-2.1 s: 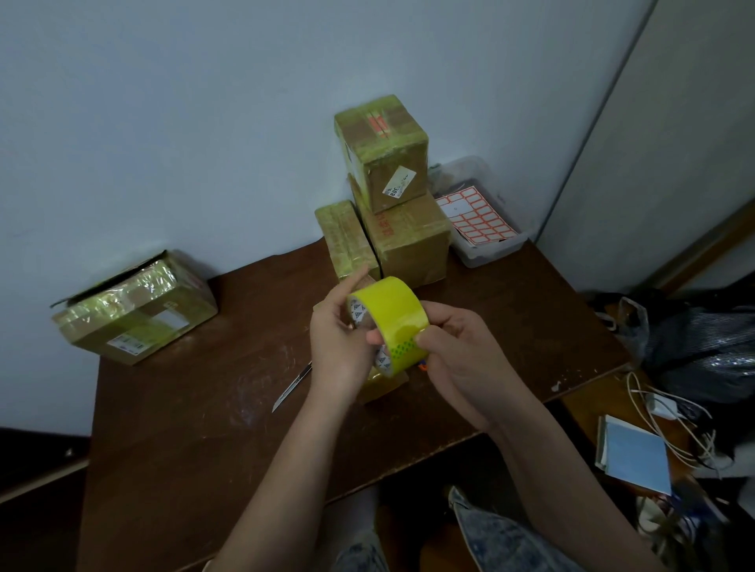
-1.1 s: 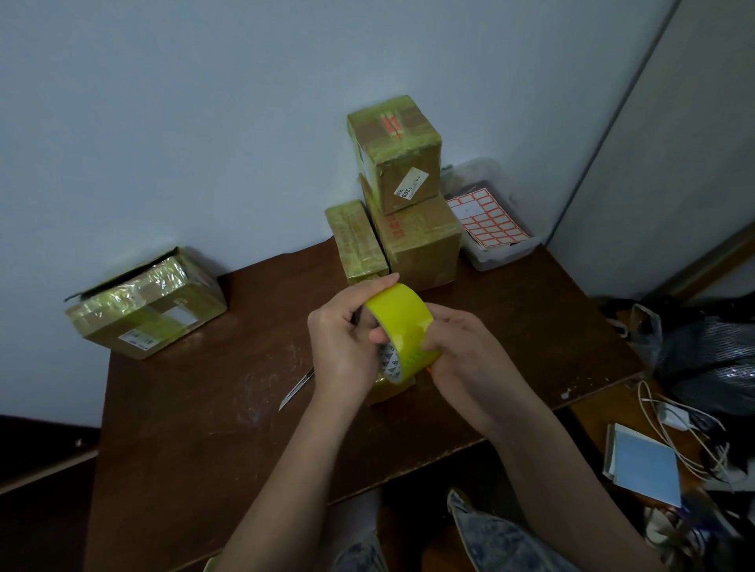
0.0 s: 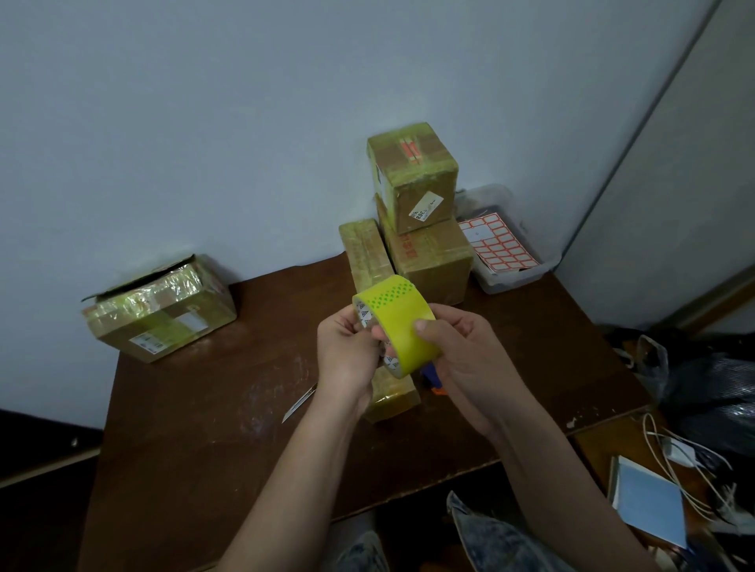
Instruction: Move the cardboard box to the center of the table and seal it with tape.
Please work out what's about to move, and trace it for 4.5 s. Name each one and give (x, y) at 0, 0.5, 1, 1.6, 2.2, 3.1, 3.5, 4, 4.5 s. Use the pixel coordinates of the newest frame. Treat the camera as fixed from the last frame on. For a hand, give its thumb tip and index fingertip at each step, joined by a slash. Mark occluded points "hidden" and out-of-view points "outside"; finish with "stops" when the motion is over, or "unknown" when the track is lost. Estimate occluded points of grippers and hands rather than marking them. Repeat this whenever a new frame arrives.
left hand: (384, 327)/(399, 318) (381, 315)/(401, 313) (380, 308)/(394, 304) (375, 299)/(399, 276) (380, 322)/(397, 321) (379, 319)/(395, 303) (372, 309)/(389, 309) (388, 305)/(400, 307) (386, 303)/(397, 306)
right hand: (408, 323)/(387, 320) (415, 345)/(385, 313) (423, 306)/(399, 309) (424, 305)/(394, 304) (405, 333)/(381, 310) (420, 341)/(388, 311) (420, 354)/(389, 318) (428, 310)/(402, 299) (427, 317)/(405, 300)

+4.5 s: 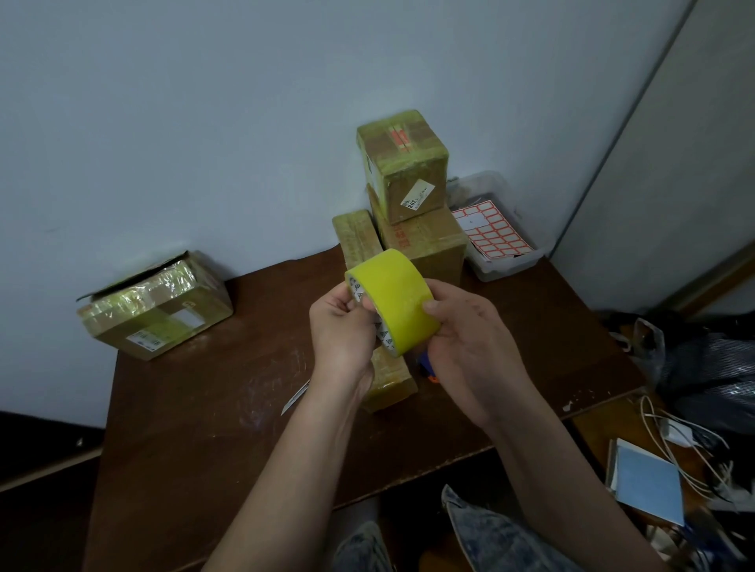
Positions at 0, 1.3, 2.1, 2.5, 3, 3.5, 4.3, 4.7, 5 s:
thin yellow tape roll: (393, 301) (389, 305) (394, 309) (394, 316) (393, 316) (396, 337) (335, 382) (284, 422) (271, 430)
left hand: (376, 291)/(387, 294) (373, 303)/(387, 292) (377, 312)/(379, 275) (363, 302)/(380, 272) (363, 311)/(384, 296) (357, 320)/(369, 307) (315, 392)/(331, 389) (258, 428)/(277, 429) (220, 454)/(224, 452)
right hand: (415, 302)/(393, 286) (412, 317)/(385, 289) (400, 315)/(389, 291) (407, 327)/(380, 298) (401, 315)/(388, 315) (408, 334)/(391, 323) (330, 394)/(309, 373) (261, 446)/(239, 433) (259, 473)/(234, 427)

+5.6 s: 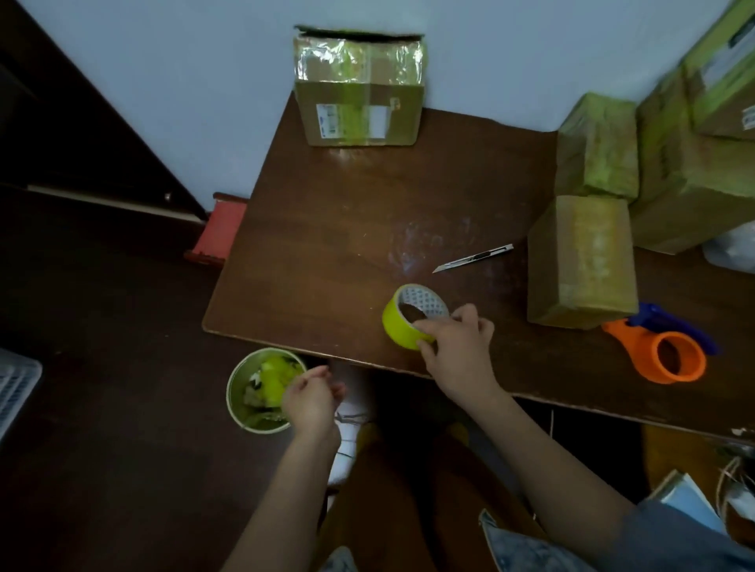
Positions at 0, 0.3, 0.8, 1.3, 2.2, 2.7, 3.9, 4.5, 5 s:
thin yellow tape roll: (414, 316) (381, 263) (371, 251) stops
thick yellow tape roll: hidden hidden hidden hidden (378, 385) (390, 407) (474, 341) (565, 286) (719, 236)
light wooden drawer: hidden hidden hidden (410, 405) (407, 435) (406, 450) hidden hidden hidden
left hand: (323, 382)/(330, 367) (312, 365)/(336, 361) (314, 342)/(337, 340) (327, 393)/(339, 387) (338, 430)/(335, 421) (345, 461)/(339, 450) (371, 381)/(394, 388) (528, 231)/(564, 251) (714, 242)/(704, 232)
right hand: (422, 339)/(410, 326) (400, 307)/(387, 285) (409, 369)/(389, 370) (411, 397)/(394, 392) (360, 415)/(379, 405) (368, 437)/(398, 442) (512, 292)/(508, 345) (580, 331)/(580, 268) outside/(700, 268)

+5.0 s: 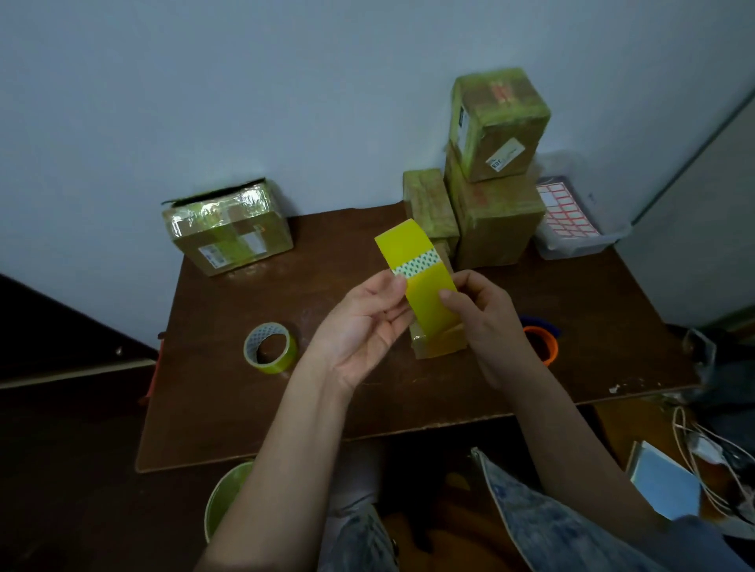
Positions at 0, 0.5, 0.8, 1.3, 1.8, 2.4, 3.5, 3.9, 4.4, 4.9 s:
thick yellow tape roll: (419, 276) (440, 277) (445, 278) (460, 278) (497, 297) (525, 312) (608, 321) (582, 353) (590, 355) (590, 356)
left hand: (406, 285)/(422, 273) (440, 327)/(444, 306) (445, 317)/(448, 287) (458, 290)/(447, 244) (496, 284)/(503, 277) (498, 283)/(506, 285) (517, 299)/(526, 303) (493, 349)/(508, 348) (527, 332)/(533, 339) (527, 339)/(534, 344)
right hand: (433, 291)/(433, 296) (448, 272)/(432, 281) (456, 293)/(435, 283) (453, 309)/(459, 254) (486, 325)/(488, 272) (504, 325)/(518, 280) (555, 330)/(583, 310) (535, 370)/(556, 342) (544, 368)/(566, 342) (551, 378)/(562, 350)

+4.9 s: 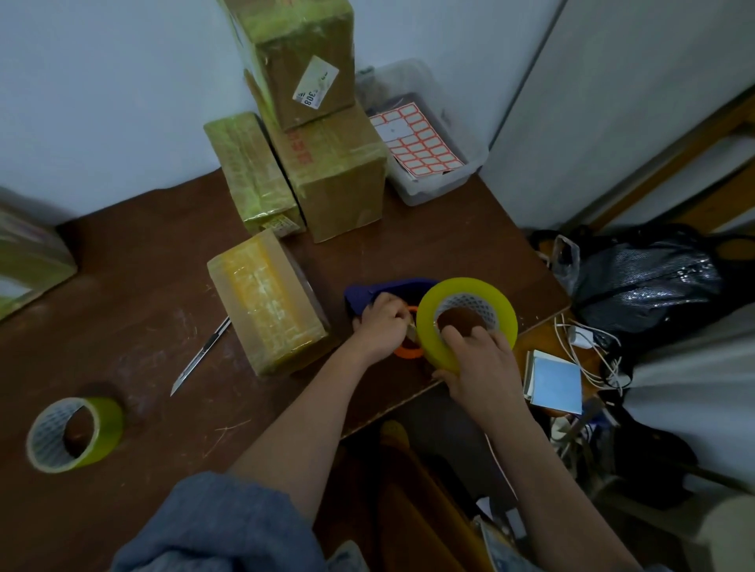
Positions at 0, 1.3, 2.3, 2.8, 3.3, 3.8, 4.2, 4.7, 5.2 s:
thick yellow tape roll: (466, 323) (422, 397) (454, 360) (435, 335) (415, 335) (417, 348) (417, 350) (423, 358) (425, 369)
blue and orange tape dispenser: (395, 303) (395, 303) (395, 303) (395, 303) (395, 303) (404, 319) (404, 320) (415, 323) (426, 328)
small cardboard box with yellow tape stripe: (269, 303) (269, 303) (269, 303) (269, 303) (269, 303) (269, 303) (269, 303) (269, 303) (289, 282)
left hand: (402, 316)/(409, 325) (359, 349)/(362, 358) (382, 381)/(401, 372) (437, 385)/(420, 406) (413, 381)/(418, 403) (363, 393)/(367, 375) (385, 381)/(381, 389) (364, 368)/(365, 352) (375, 325)/(383, 308)
right hand: (431, 362)/(438, 325) (408, 431)/(413, 351) (431, 348)/(416, 309) (415, 320)/(372, 321) (412, 304)/(407, 272) (429, 333)/(452, 309) (419, 328)/(431, 310) (431, 347)/(439, 308) (429, 363)/(417, 308)

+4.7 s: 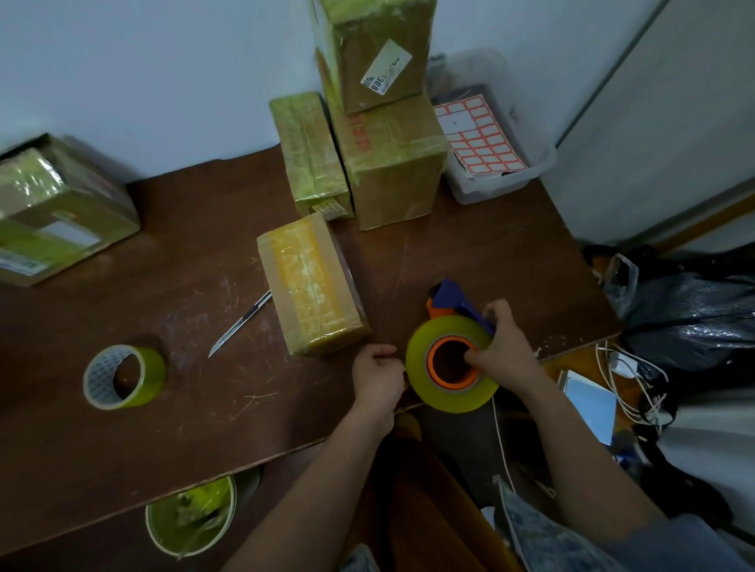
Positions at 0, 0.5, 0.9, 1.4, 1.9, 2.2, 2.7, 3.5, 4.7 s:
thick yellow tape roll: (453, 362) (456, 375) (434, 387) (457, 400) (485, 417) (455, 403) (428, 385) hidden hidden
blue and orange tape dispenser: (453, 328) (471, 340) (467, 373) (448, 376) (418, 396) (357, 363) (283, 319) (396, 371) (313, 406)
small cardboard box with yellow tape stripe: (311, 285) (333, 268) (320, 271) (320, 271) (320, 271) (320, 271) (320, 271) (320, 271) (281, 283)
left hand: (392, 362)/(395, 347) (411, 323)/(422, 308) (411, 324)/(424, 309) (383, 301)/(401, 304) (308, 242)/(310, 252) (289, 222)/(288, 235) (288, 218)/(286, 230) (281, 297)/(289, 317) (280, 295)/(278, 305)
right hand: (463, 353)/(477, 314) (461, 370)/(456, 313) (451, 365)/(441, 355) (421, 345)/(420, 339) (398, 345)/(404, 363) (369, 326)/(386, 349) (340, 303)/(368, 328) (410, 359)/(434, 326) (339, 395)/(349, 371)

